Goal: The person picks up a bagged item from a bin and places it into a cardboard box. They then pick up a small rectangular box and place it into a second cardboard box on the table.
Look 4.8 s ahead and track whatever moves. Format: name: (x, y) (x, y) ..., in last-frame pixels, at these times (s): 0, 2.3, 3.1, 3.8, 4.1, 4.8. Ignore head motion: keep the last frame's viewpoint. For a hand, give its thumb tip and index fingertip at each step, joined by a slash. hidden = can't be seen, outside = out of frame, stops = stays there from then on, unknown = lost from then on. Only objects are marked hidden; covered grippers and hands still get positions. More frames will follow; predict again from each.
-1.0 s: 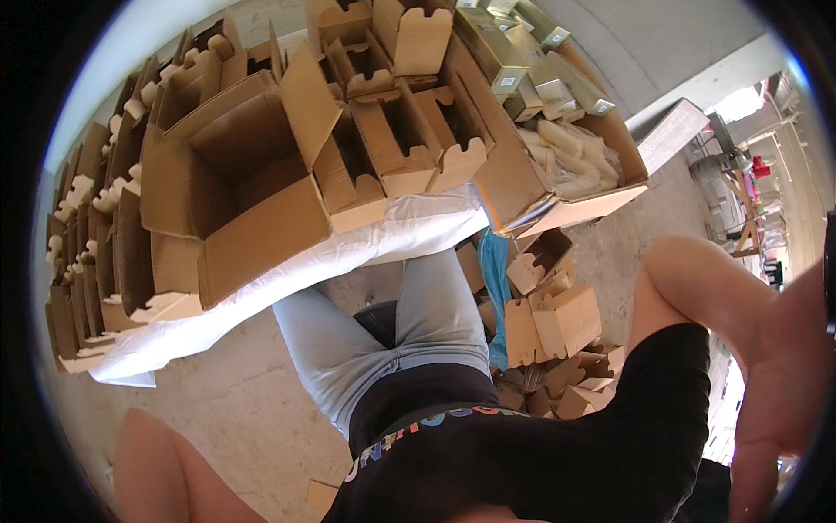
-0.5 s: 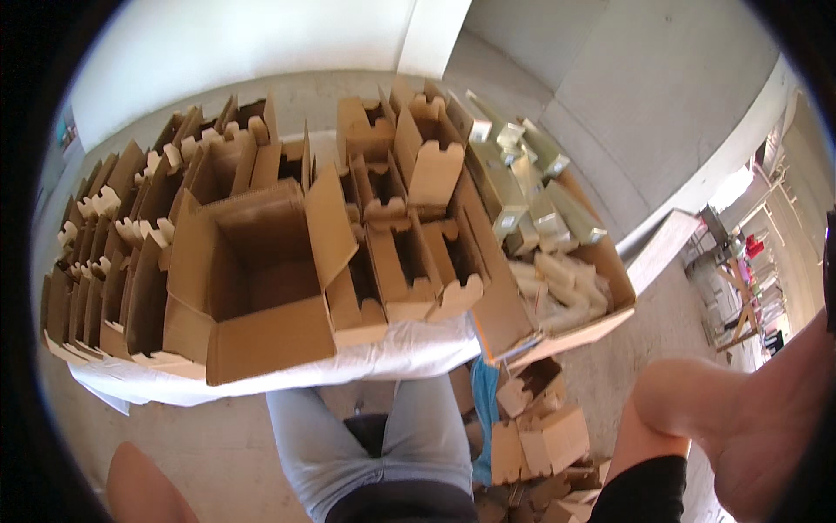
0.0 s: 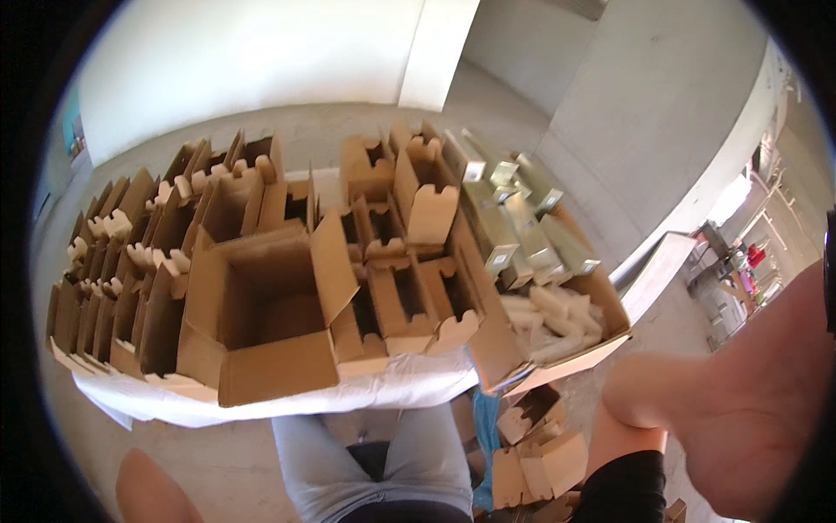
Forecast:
small gold rectangular box: (528, 228) (528, 228) (528, 224) (340, 353) (274, 349) (229, 324)

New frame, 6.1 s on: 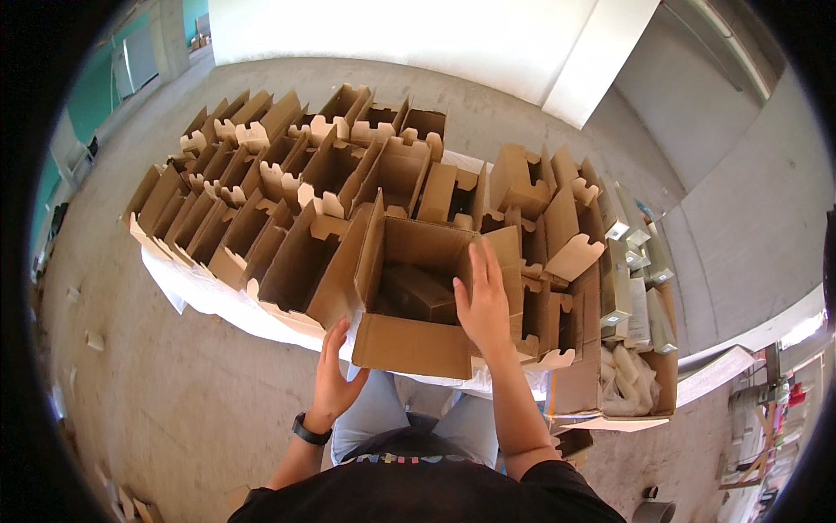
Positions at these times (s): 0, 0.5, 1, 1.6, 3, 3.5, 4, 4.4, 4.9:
left hand: (366, 365)/(347, 322) (379, 365)/(356, 313) (388, 364)/(359, 310) (381, 356)/(342, 297) (393, 305)/(328, 284) (390, 301)/(351, 277) (388, 300)/(369, 282) stops
right hand: (458, 281)/(474, 246) (458, 294)/(465, 261) (459, 298)/(462, 272) (463, 298)/(460, 274) (475, 284)/(460, 276) (487, 279)/(466, 272) (466, 289)/(467, 275) (448, 316)/(456, 292) (445, 293)/(462, 259)

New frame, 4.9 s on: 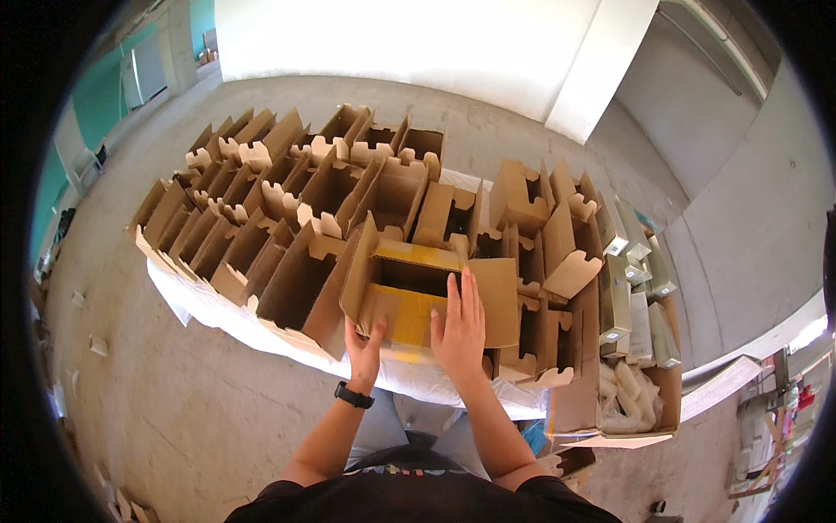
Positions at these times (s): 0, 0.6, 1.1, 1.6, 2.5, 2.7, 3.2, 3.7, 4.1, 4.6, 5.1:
right hand: (439, 312)/(455, 278) (439, 317)/(454, 287) (435, 317)/(450, 292) stops

